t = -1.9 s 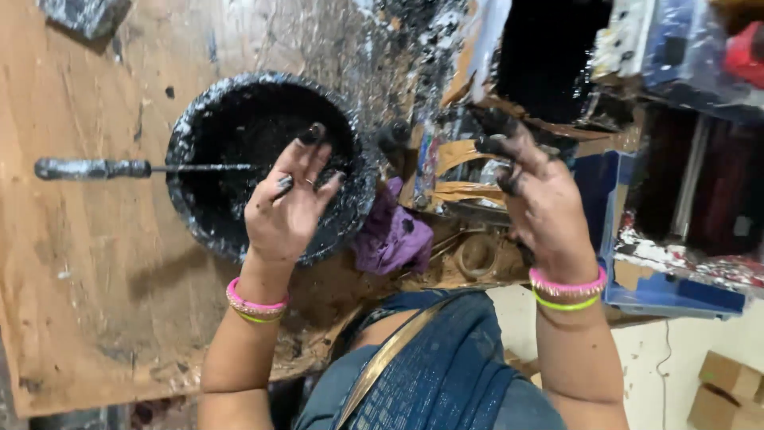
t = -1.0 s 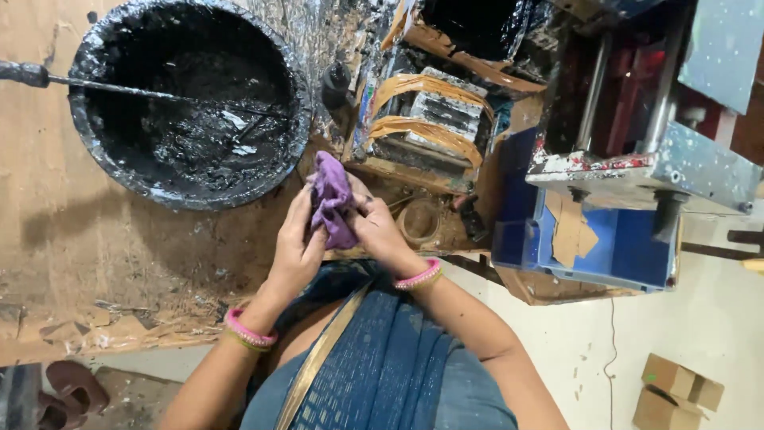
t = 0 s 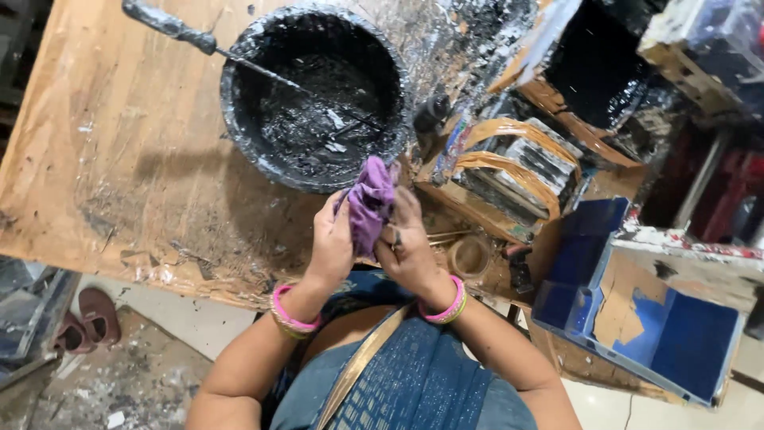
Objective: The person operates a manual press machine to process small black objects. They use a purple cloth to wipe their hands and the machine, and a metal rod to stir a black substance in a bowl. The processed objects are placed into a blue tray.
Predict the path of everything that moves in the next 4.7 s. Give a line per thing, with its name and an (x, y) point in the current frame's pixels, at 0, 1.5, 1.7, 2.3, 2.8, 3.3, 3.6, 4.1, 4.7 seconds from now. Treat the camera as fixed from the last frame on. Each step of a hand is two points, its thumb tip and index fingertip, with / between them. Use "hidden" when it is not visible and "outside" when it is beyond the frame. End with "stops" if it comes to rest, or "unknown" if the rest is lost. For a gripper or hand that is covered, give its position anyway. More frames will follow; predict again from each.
purple cloth: (370, 203) (486, 152) (513, 175) (339, 171) (327, 168) (358, 178) (359, 178) (355, 193) (482, 165)
black ink-stained bowl: (315, 98) (312, 100) (300, 85) (285, 21) stops
left hand: (349, 197)/(360, 191) (284, 178)/(292, 180) (272, 146)/(290, 141) (324, 187)/(333, 173) (309, 194)/(315, 183) (345, 197)/(336, 170) (352, 194)/(362, 182) (336, 218)/(353, 194) (242, 244)/(344, 213)
right hand: (378, 236)/(371, 231) (506, 174)/(494, 146) (531, 197)/(516, 164) (333, 247)/(322, 192) (381, 205)/(346, 188) (370, 193)/(379, 148) (369, 216)/(379, 182) (352, 241)/(359, 186) (469, 193)/(484, 174)

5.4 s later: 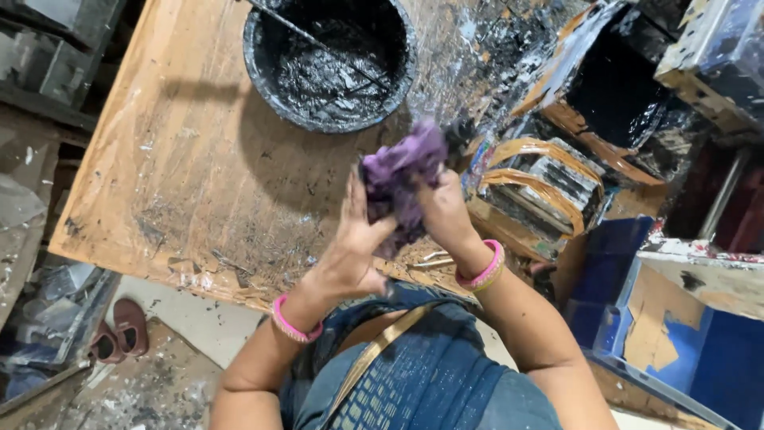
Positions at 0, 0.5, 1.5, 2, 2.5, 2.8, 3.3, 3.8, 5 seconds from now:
purple cloth: (401, 182) (363, 172) (381, 198) (452, 207) (531, 279) (563, 253) hidden hidden hidden
left hand: (400, 293)/(398, 213) (346, 170)/(348, 160) (362, 209)/(385, 202) (447, 198)/(456, 185) (514, 267)/(529, 262) (515, 290)/(517, 266) (501, 252)/(507, 233) (501, 242)/(504, 232) (373, 186)/(398, 196)
right hand: (406, 183)/(393, 176) (419, 199)/(376, 178) (395, 229)/(413, 176) (462, 231)/(460, 202) (527, 295)/(537, 282) (572, 252)/(598, 247) (530, 237)/(531, 231) (534, 238)/(548, 222) (548, 274)/(537, 279)

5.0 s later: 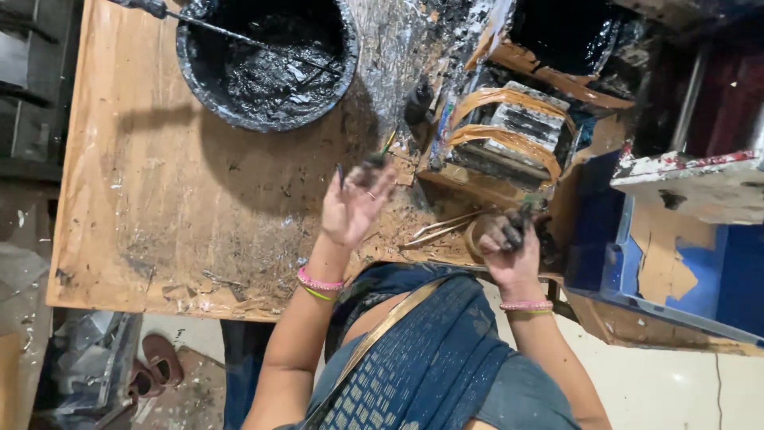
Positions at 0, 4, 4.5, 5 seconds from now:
right hand: (533, 212)/(522, 219) (753, 243)/outside (757, 246)/outside (575, 230)/(584, 216)

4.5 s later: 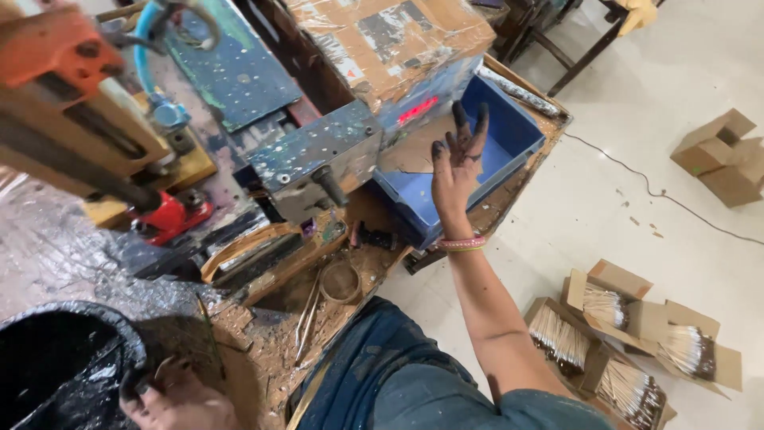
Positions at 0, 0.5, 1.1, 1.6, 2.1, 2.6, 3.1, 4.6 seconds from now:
left hand: (160, 371)/(143, 358) (164, 341)/(161, 327) (183, 361)/(180, 350) (179, 379)/(165, 379) (216, 358)/(212, 353) (195, 380)/(187, 379) (247, 326)/(241, 316) (202, 246)/(212, 236)
right hand: (440, 144)/(486, 109) (357, 241)/(352, 227) (301, 288)/(291, 282) (264, 336)/(249, 333) (287, 355)/(269, 350) (364, 239)/(355, 230) (289, 278)/(277, 267) (227, 281)/(214, 259)

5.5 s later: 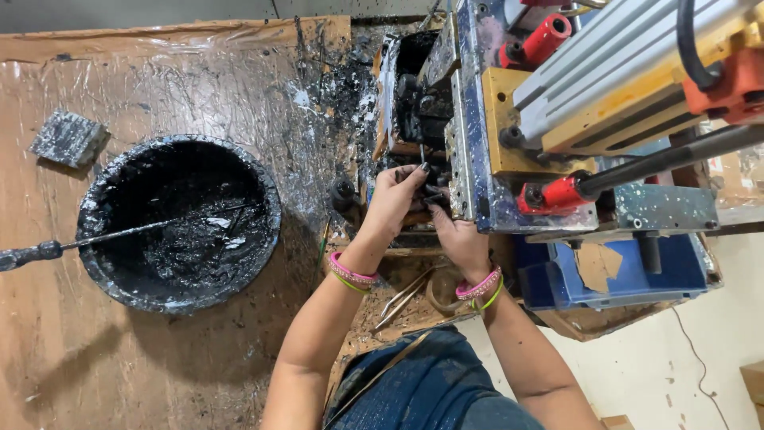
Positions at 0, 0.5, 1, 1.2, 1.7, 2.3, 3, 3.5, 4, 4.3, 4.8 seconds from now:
metal hex key: (423, 161) (424, 161) (424, 159) (425, 157) (424, 162) (426, 162) (426, 160) (426, 158) (421, 155) (428, 152) (419, 145)
left hand: (423, 168)/(430, 175) (421, 169)/(425, 175) (425, 168)/(430, 174) (424, 163)/(432, 170) (423, 168)/(434, 168) (421, 165)/(434, 167) (426, 179)/(416, 182) (428, 160)/(433, 170) (421, 163)/(427, 168) (428, 164)/(435, 167) (419, 155)/(425, 163)
right hand: (433, 206)/(439, 188) (432, 210)/(438, 191) (438, 208)/(445, 188) (434, 207)/(438, 194) (427, 208)/(436, 205) (431, 205)/(431, 194) (409, 199)/(405, 192) (431, 200)/(439, 180) (414, 198)/(429, 191) (437, 188)/(425, 189) (435, 209)/(428, 203)

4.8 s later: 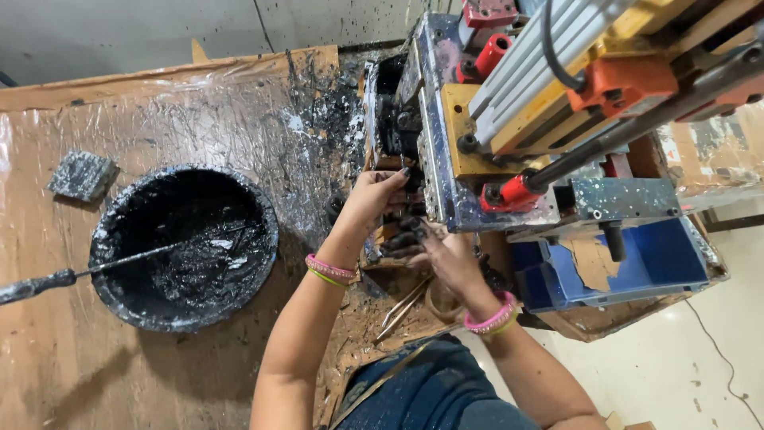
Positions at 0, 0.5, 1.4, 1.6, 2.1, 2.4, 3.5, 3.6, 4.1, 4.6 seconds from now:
metal hex key: (402, 166) (401, 178) (404, 186) (399, 186) (389, 197) (382, 193) (386, 184) stops
left hand: (403, 176)/(410, 182) (398, 177)/(402, 185) (390, 193)/(397, 189) (395, 195)/(399, 190) (370, 206)/(375, 201) (359, 199)/(365, 200) (359, 189)/(364, 195) (360, 187)/(369, 197) (370, 184)/(379, 201) (354, 164)/(360, 183)
right hand: (420, 223)/(413, 218) (411, 211)/(412, 196) (429, 209)/(430, 194) (428, 219)/(432, 204) (426, 195)/(424, 180) (414, 187)/(414, 170) (410, 176)/(412, 167) (410, 176)/(412, 170) (417, 181)/(418, 174) (418, 185)/(420, 179)

